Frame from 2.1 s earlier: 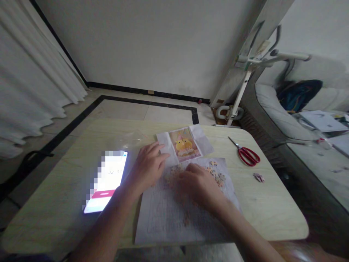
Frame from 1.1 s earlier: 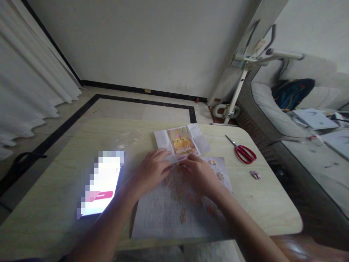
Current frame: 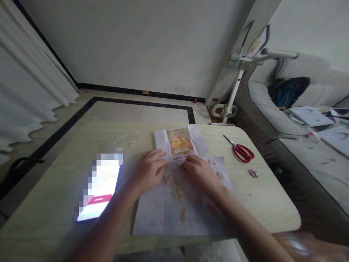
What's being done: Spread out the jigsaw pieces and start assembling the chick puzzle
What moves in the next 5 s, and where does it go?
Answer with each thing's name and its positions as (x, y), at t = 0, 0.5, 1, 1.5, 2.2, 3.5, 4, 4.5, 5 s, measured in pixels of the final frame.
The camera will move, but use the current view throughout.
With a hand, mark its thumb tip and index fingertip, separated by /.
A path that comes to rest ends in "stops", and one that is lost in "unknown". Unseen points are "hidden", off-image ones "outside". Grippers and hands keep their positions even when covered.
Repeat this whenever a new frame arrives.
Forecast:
left hand: (161, 166)/(170, 163) (162, 170)/(169, 169) (161, 174)/(168, 175) (159, 173)/(165, 174) (155, 160)/(159, 159) (159, 161)/(163, 156) (176, 185)/(180, 185) (173, 181)/(176, 183) (170, 182)/(177, 181)
right hand: (185, 168)/(183, 171) (188, 163)/(188, 167) (176, 180)/(175, 186) (176, 183)/(175, 188) (176, 182)/(178, 188) (197, 181)/(192, 178) (194, 194)/(190, 194) (191, 188)/(192, 194) (184, 188)/(184, 188)

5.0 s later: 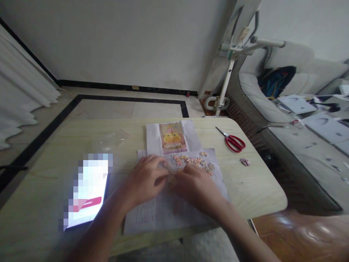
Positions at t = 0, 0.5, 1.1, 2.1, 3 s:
left hand: (164, 178)/(170, 176) (164, 178)/(168, 179) (164, 174)/(170, 173) (162, 173)/(173, 170) (155, 164)/(163, 158)
right hand: (178, 182)/(178, 182) (177, 183)/(180, 186) (184, 175)/(182, 179) (183, 173)/(182, 175) (205, 172)/(200, 170)

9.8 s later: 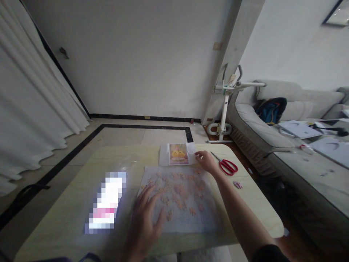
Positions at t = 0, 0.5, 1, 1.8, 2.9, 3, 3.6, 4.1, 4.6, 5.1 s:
left hand: (162, 206)/(162, 193) (154, 156)/(154, 155) (109, 137)/(115, 129) (148, 162)/(150, 160) (153, 165)/(156, 165) (154, 165)/(156, 166) (159, 170)/(160, 173) (156, 171)/(163, 166) (163, 179)/(162, 182) (163, 177)/(166, 179)
right hand: (198, 157)/(195, 155) (203, 160)/(202, 161) (201, 164)/(200, 165) (181, 189)/(184, 195) (233, 184)/(235, 185) (233, 183)/(235, 184) (209, 176)/(208, 175) (177, 175)/(180, 178) (176, 177)/(177, 181) (177, 177)/(176, 181)

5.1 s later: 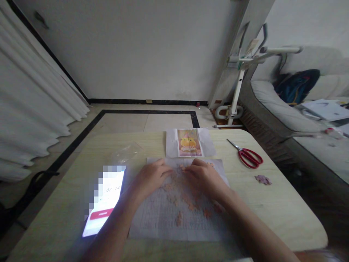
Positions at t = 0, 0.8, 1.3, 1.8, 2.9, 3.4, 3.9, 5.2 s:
left hand: (170, 171)/(173, 172) (165, 189)/(156, 188) (164, 173)/(163, 169) (165, 168)/(165, 168) (162, 162)/(167, 155) (154, 163)/(165, 152) (155, 164)/(168, 154) (163, 166)/(167, 167)
right hand: (187, 172)/(186, 176) (199, 164)/(195, 165) (206, 159)/(201, 159) (204, 160)/(200, 161) (210, 154)/(205, 150) (212, 152)/(207, 149) (211, 153)/(206, 151) (214, 157)/(207, 155)

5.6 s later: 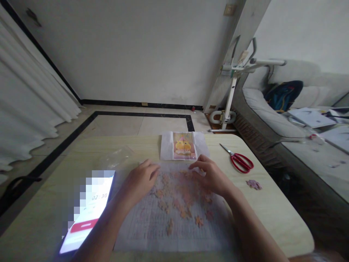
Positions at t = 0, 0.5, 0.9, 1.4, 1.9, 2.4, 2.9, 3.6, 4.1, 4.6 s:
small peach jigsaw piece: hidden hidden hidden hidden hidden hidden (183, 168) (176, 163) (177, 171) (171, 174)
left hand: (157, 171)/(160, 169) (157, 171)/(160, 171) (160, 174)/(165, 168) (158, 176)/(166, 171) (165, 179)/(166, 176) (164, 178)/(163, 180) (167, 171)/(169, 169) (170, 163)/(169, 163) (173, 171)/(176, 168) (164, 165)/(165, 164)
right hand: (195, 173)/(189, 170) (189, 187)/(194, 192) (192, 173)/(189, 174) (186, 177)/(183, 180) (185, 181)/(187, 186) (187, 181)/(187, 183) (185, 171)/(183, 170) (178, 164)/(182, 164) (178, 170)/(177, 171) (177, 179)/(173, 179)

